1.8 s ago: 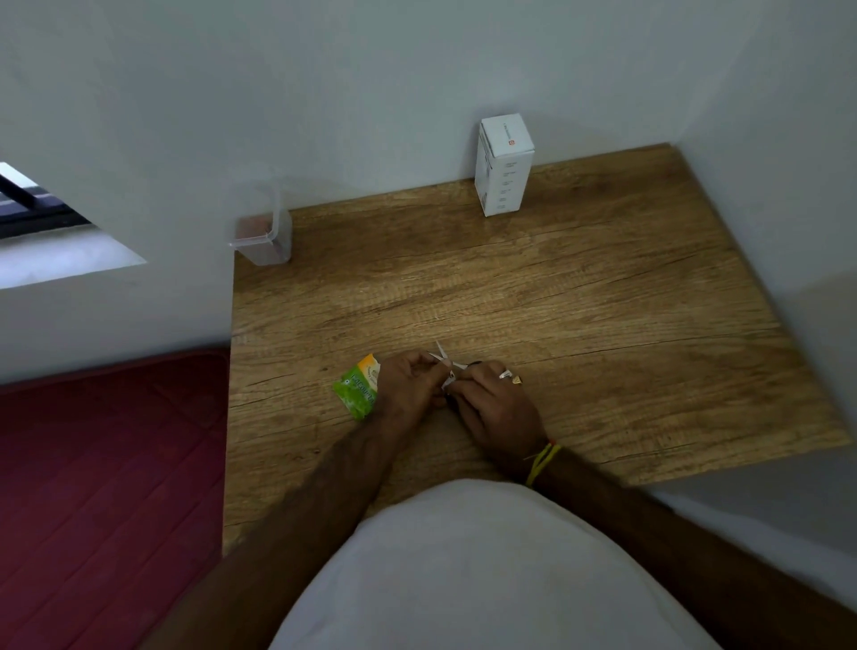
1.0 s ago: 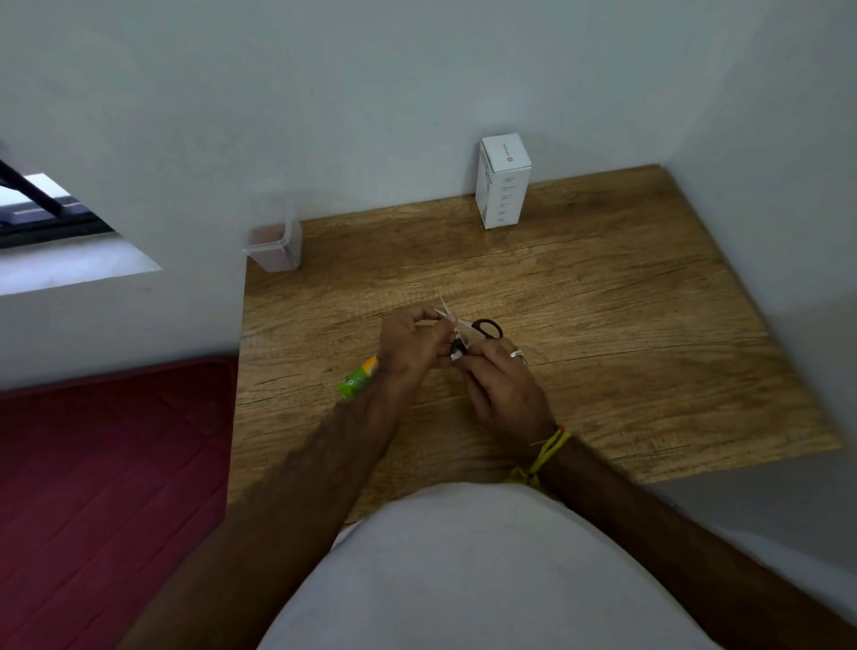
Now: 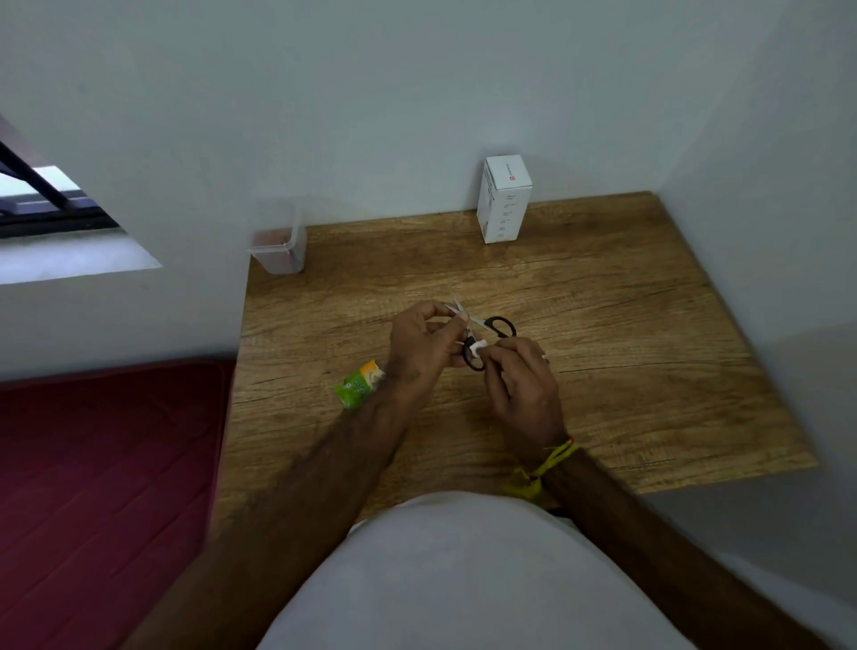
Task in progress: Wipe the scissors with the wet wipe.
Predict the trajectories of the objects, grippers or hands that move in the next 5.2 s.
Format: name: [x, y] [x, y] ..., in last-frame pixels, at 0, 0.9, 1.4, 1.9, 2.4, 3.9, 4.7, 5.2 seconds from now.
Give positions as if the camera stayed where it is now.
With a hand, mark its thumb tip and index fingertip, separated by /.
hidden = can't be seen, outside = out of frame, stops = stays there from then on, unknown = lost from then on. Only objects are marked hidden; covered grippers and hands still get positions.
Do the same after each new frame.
small black-handled scissors: [471, 327] [469, 301] [466, 303] [463, 291] [460, 345] [451, 341] [470, 329] [458, 330]
small white wet wipe: [478, 348] [500, 302] [492, 309] [491, 312] hidden [478, 364] [489, 318] [483, 312]
left hand: [463, 319]/[461, 324] [463, 293]/[463, 295] [458, 292]/[460, 287] [455, 277]/[460, 275] [463, 327]/[458, 327] [440, 324]/[444, 334] [458, 339]/[459, 325] [444, 327]/[442, 325]
right hand: [495, 360]/[488, 347] [514, 313]/[509, 300] [500, 316]/[491, 315] [497, 319]/[488, 319] [485, 380]/[480, 374] [484, 362]/[476, 360] [487, 329]/[487, 327] [491, 311]/[484, 316]

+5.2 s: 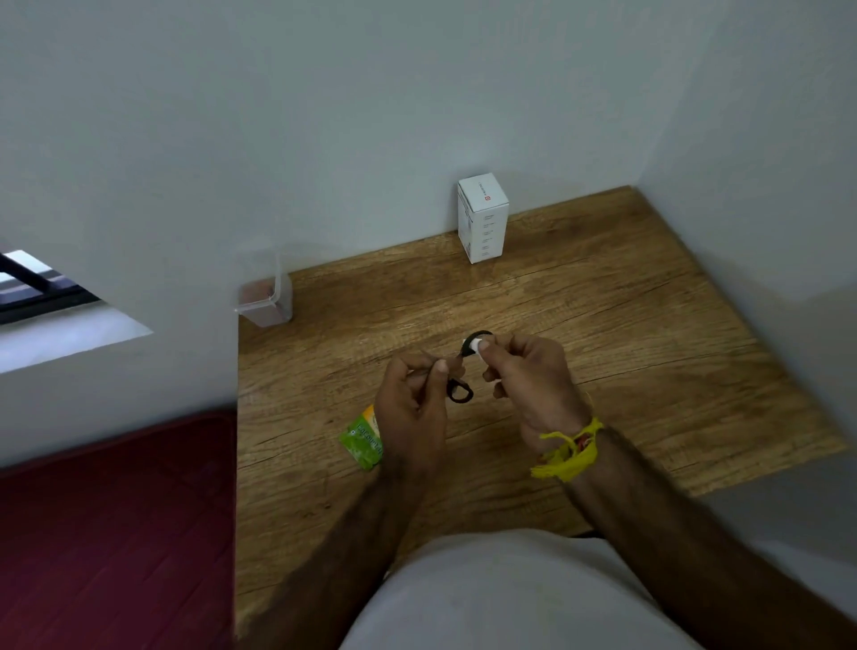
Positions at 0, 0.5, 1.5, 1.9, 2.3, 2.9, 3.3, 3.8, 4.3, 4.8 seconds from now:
small black-handled scissors: [454, 367] [448, 334] [448, 340] [460, 353] [448, 359] [450, 346] [436, 355] [423, 359] [440, 360] [462, 378]
small white wet wipe: [477, 344] [473, 359] hidden hidden hidden [471, 378] [455, 378] [454, 377] [478, 362] [473, 344]
left hand: [439, 365]/[436, 364] [441, 338]/[439, 343] [436, 333]/[430, 336] [457, 344]/[451, 346] [451, 352]/[447, 348] [439, 344]/[431, 346] [425, 350]/[417, 355] [419, 347]/[417, 341] [433, 361]/[434, 366] [454, 387]/[462, 380]
right hand: [485, 342]/[478, 348] [483, 359]/[477, 356] [472, 382]/[470, 381] [494, 385]/[473, 387] [471, 368]/[450, 373] [476, 374]/[467, 382] [461, 380]/[454, 384] [462, 377]/[452, 381] [484, 365]/[473, 368] [486, 352]/[479, 344]

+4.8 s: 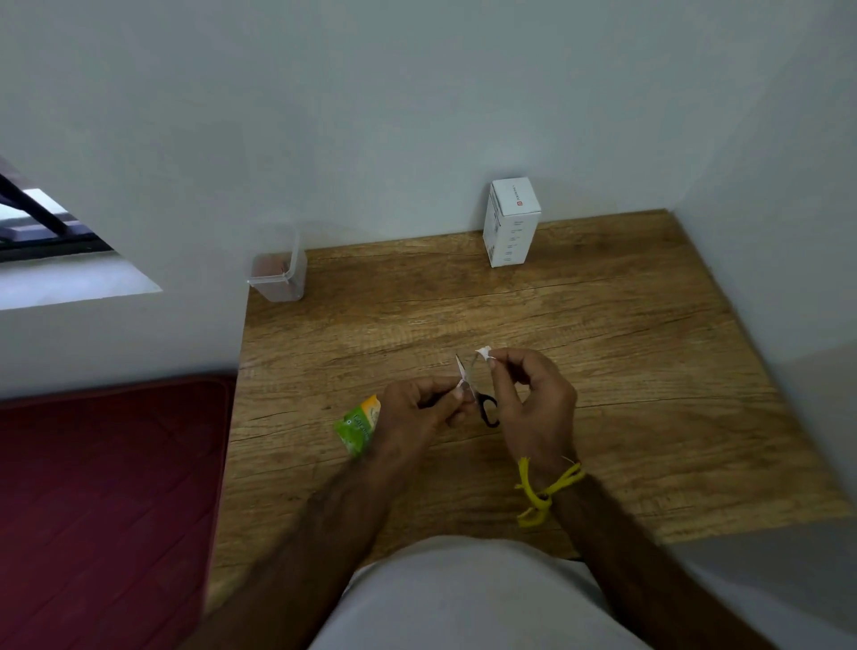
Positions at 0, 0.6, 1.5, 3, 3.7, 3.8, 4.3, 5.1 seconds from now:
small black-handled scissors: [469, 385] [462, 388] [457, 408] [459, 369] [446, 323] [440, 318] [443, 326] [452, 347]
small white wet wipe: [485, 352] [455, 355] [448, 385] [462, 374] [475, 340] [470, 342] [485, 346] [454, 333]
left hand: [459, 393]/[468, 387] [460, 398]/[470, 381] [453, 417]/[458, 401] [444, 378]/[460, 364] [429, 331]/[444, 314] [424, 326]/[439, 309] [428, 337]/[441, 317] [443, 363]/[458, 334]
right hand: [498, 363]/[491, 354] [469, 365]/[462, 358] [462, 393]/[451, 390] [485, 380]/[472, 375] [489, 352]/[481, 340] [488, 356]/[478, 343] [503, 350]/[498, 340] [470, 337]/[460, 336]

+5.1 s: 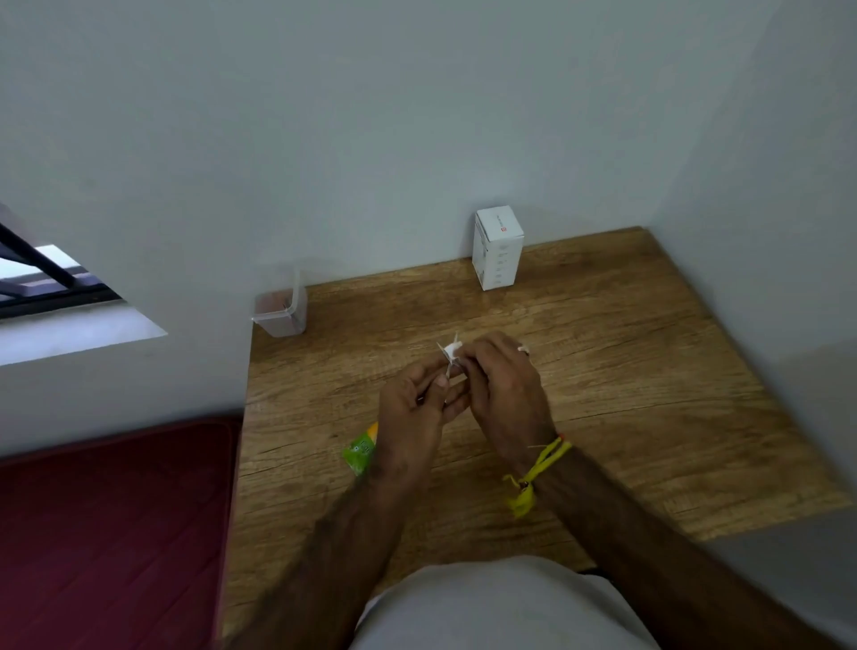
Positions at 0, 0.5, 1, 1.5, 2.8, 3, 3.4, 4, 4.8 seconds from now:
small black-handled scissors: [451, 365] [453, 377] [449, 379] [440, 394] [441, 377] [443, 376] [441, 373] [429, 368] [440, 378]
small white wet wipe: [453, 351] [450, 353] [452, 347] [432, 391] [434, 392] [432, 392] [436, 413] [443, 406] [435, 391]
left hand: [444, 381]/[456, 352] [445, 394]/[453, 365] [449, 389]/[452, 361] [436, 363]/[443, 372] [426, 367]/[438, 371] [428, 365]/[441, 369] [424, 364]/[437, 367] [413, 362]/[426, 362] [423, 367]/[434, 374]
right hand: [467, 354]/[458, 354] [463, 358]/[456, 352] [464, 361]/[458, 360] [452, 391]/[441, 386] [450, 404]/[442, 399] [447, 402]/[438, 400] [451, 416]/[445, 413] [461, 409]/[454, 404] [448, 400]/[442, 393]

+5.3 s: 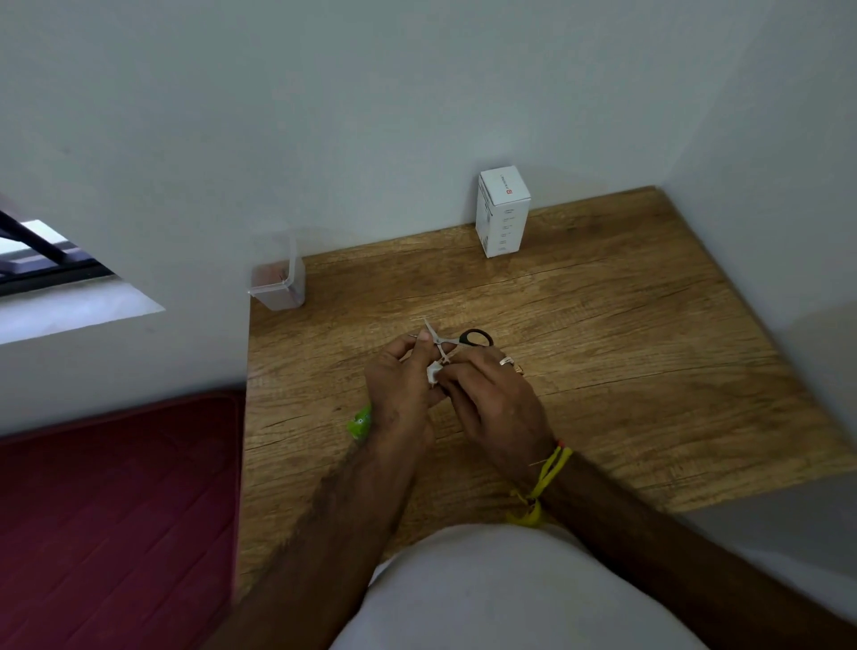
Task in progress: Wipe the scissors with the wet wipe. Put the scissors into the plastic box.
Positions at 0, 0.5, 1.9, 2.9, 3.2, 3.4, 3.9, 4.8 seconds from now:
small black-handled scissors: [443, 347] [443, 351] [425, 373] [422, 359] [417, 348] [422, 357] [398, 391] [287, 330]
small white wet wipe: [434, 371] [443, 364] [446, 358] [437, 372] [452, 351] [438, 362] [452, 373] hidden
left hand: [427, 338]/[440, 345] [426, 342]/[437, 349] [412, 355]/[422, 362] [419, 368]/[414, 357] [412, 357]/[406, 344] [425, 367]/[411, 352] [400, 399]/[387, 381] [301, 324]/[295, 321]
right hand: [451, 377]/[443, 371] [459, 375]/[452, 367] [455, 363]/[451, 360] [454, 378]/[448, 371] [466, 361]/[458, 356] [453, 365]/[444, 363] [459, 372]/[453, 371] unknown

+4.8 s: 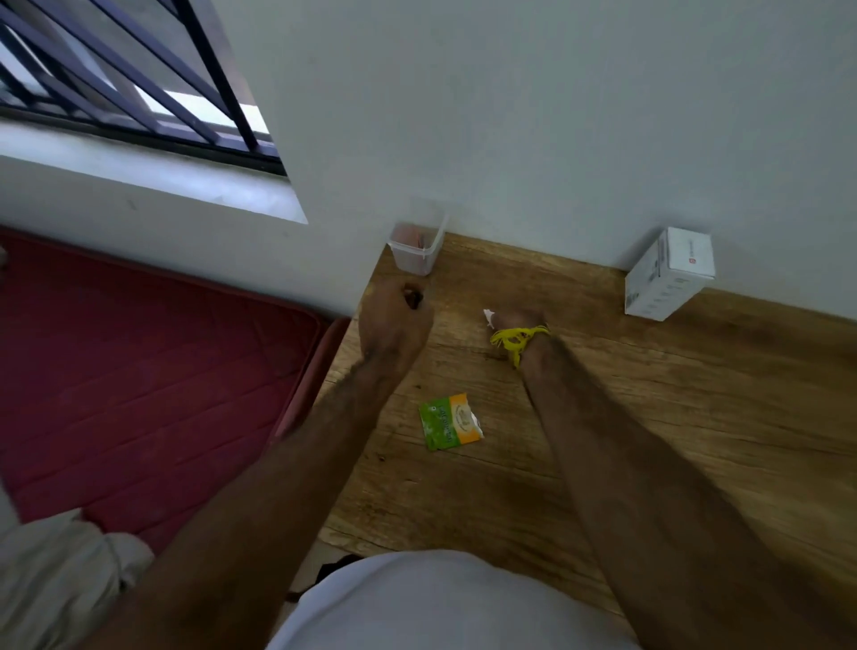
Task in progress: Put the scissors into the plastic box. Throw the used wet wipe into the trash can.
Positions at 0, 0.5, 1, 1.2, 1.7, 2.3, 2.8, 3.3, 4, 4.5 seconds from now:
small black-handled scissors: [411, 295] [417, 270] [423, 246] stops
small white wet wipe: hidden hidden [491, 322] [491, 320] [513, 385] [490, 420] [477, 426] [467, 415] [526, 371] [498, 401]
green and orange wipe sachet: [450, 421] [450, 421] [450, 421] [450, 421] [466, 432] [472, 449] [465, 447] [467, 434] [498, 398] [499, 405]
left hand: [428, 297]/[423, 291] [418, 228]/[410, 222] [430, 268]/[420, 262] [430, 349]/[422, 333] [475, 444]/[465, 387] [474, 455]/[457, 409] [471, 454]/[455, 412] [475, 433]/[473, 401] [519, 391]/[497, 371] [521, 415]/[503, 378]

